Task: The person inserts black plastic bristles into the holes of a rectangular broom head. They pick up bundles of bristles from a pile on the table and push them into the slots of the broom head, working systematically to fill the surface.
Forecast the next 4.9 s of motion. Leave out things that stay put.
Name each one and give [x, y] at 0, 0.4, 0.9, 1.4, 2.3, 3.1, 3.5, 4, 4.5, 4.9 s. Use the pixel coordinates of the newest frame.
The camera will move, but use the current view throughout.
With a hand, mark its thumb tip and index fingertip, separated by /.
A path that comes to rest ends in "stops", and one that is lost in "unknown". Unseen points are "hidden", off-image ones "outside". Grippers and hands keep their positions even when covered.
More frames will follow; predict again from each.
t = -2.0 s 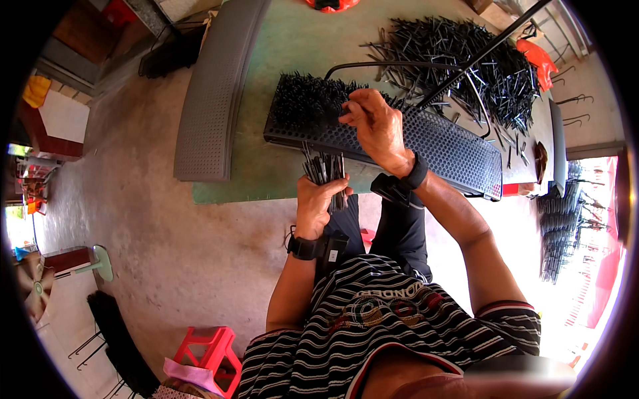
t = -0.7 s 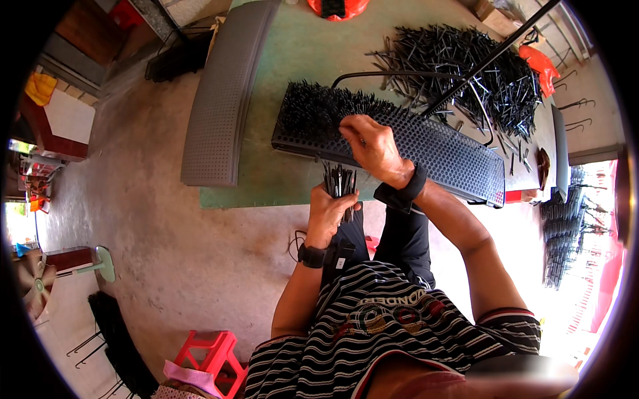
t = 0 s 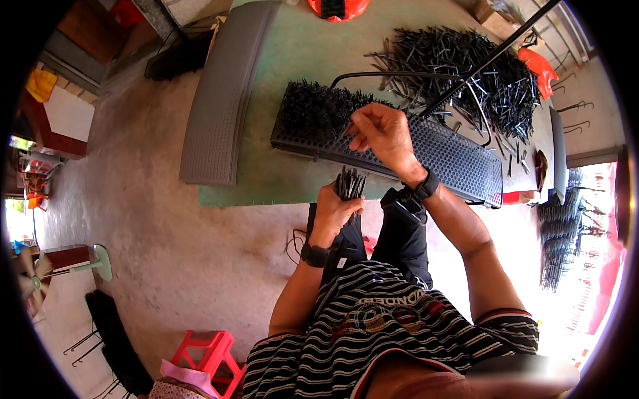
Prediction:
bundle of black plastic bristles: [349, 188] [329, 185] [323, 181] [341, 177] [347, 171] [350, 171] [350, 171] [346, 172] [343, 171] [352, 171]
single black plastic bristle: hidden hidden hidden hidden hidden hidden [374, 156] [393, 112] hidden hidden
left hand: [364, 198]/[358, 194] [348, 191]/[346, 187] [340, 185]/[337, 174] [360, 175]/[354, 164] [365, 172]/[360, 163] [370, 169]/[368, 166] [370, 170]/[368, 165] [367, 176]/[361, 169] [363, 174]/[357, 164] [372, 174]/[367, 163]
right hand: [353, 122]/[352, 123] [353, 124]/[351, 117] [354, 153]/[341, 138] [382, 201]/[369, 188] [387, 198]/[376, 187] [373, 162]/[373, 161] [380, 153]/[377, 162] [400, 108]/[405, 100] [384, 108]/[388, 106] [388, 124]/[386, 125]

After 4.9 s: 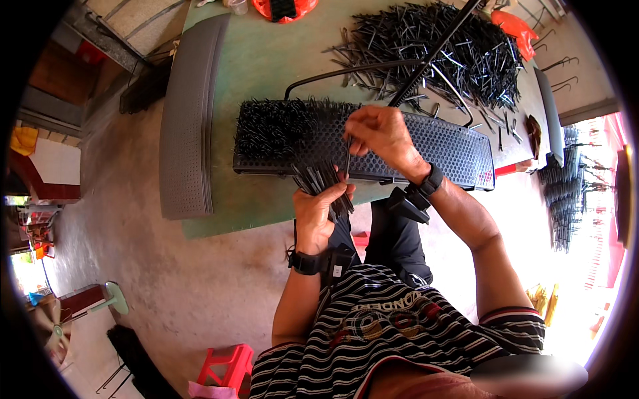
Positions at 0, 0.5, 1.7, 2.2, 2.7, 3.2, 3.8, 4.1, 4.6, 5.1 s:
bundle of black plastic bristles: [321, 183] [317, 183] [323, 182] [329, 180] [328, 180] [330, 181] [338, 185] [339, 185] stops
single black plastic bristle: [348, 158] [353, 109] hidden hidden hidden hidden hidden hidden hidden hidden
single black plastic bristle: hidden hidden hidden [360, 172] [367, 108] hidden hidden hidden hidden hidden
left hand: [342, 183]/[336, 171] [335, 185]/[331, 179] [342, 183]/[336, 172] [350, 179]/[343, 167] [347, 182]/[342, 171] [352, 180]/[346, 170] [357, 191]/[357, 175] [358, 190]/[357, 176] [364, 188]/[365, 175] [365, 187]/[360, 179]
right hand: [349, 127]/[350, 127] [359, 104]/[362, 97] [367, 109]/[367, 101] [358, 149]/[361, 149] [377, 104]/[379, 95] [355, 154]/[355, 147] [386, 103]/[390, 95] [371, 112]/[372, 108] [360, 156]/[356, 156] [359, 157]/[357, 158]

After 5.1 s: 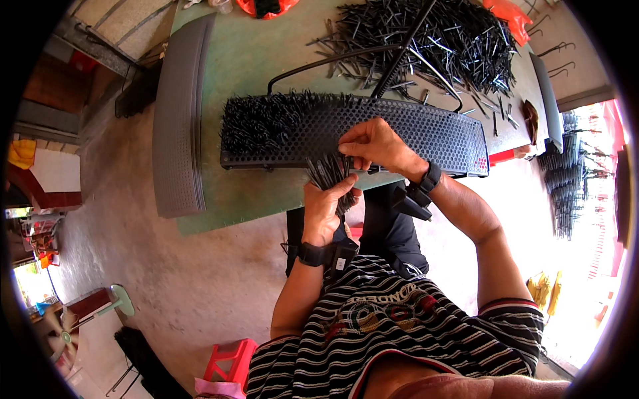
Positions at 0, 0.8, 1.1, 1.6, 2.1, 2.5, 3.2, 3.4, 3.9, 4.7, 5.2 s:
bundle of black plastic bristles: [330, 175] [329, 174] [329, 174] [342, 175] [340, 177] [338, 175] [339, 184] [323, 183] [306, 183] stops
single black plastic bristle: hidden hidden hidden hidden hidden hidden [355, 142] [352, 167] hidden hidden hidden
left hand: [352, 177]/[347, 169] [347, 177]/[347, 169] [348, 176]/[345, 168] [361, 181]/[360, 170] [360, 184]/[357, 171] [357, 182]/[354, 169] [355, 193]/[355, 179] [343, 185]/[341, 175] [325, 179]/[321, 173] [327, 181]/[322, 173] [323, 182]/[319, 179]
right hand: [345, 147]/[343, 148] [375, 91]/[378, 84] [366, 95]/[368, 89] [343, 147]/[342, 146] [395, 82]/[394, 77] [376, 93]/[374, 87] [360, 113]/[357, 125] [345, 134]/[347, 145] [341, 151]/[337, 140] [339, 113]/[339, 108] [332, 98]/[333, 93]

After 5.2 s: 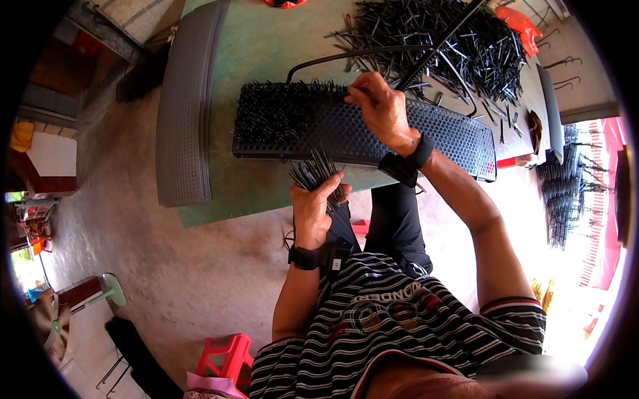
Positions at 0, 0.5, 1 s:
right hand: [355, 92]/[357, 87] [350, 126]/[350, 126] [365, 91]/[366, 86]

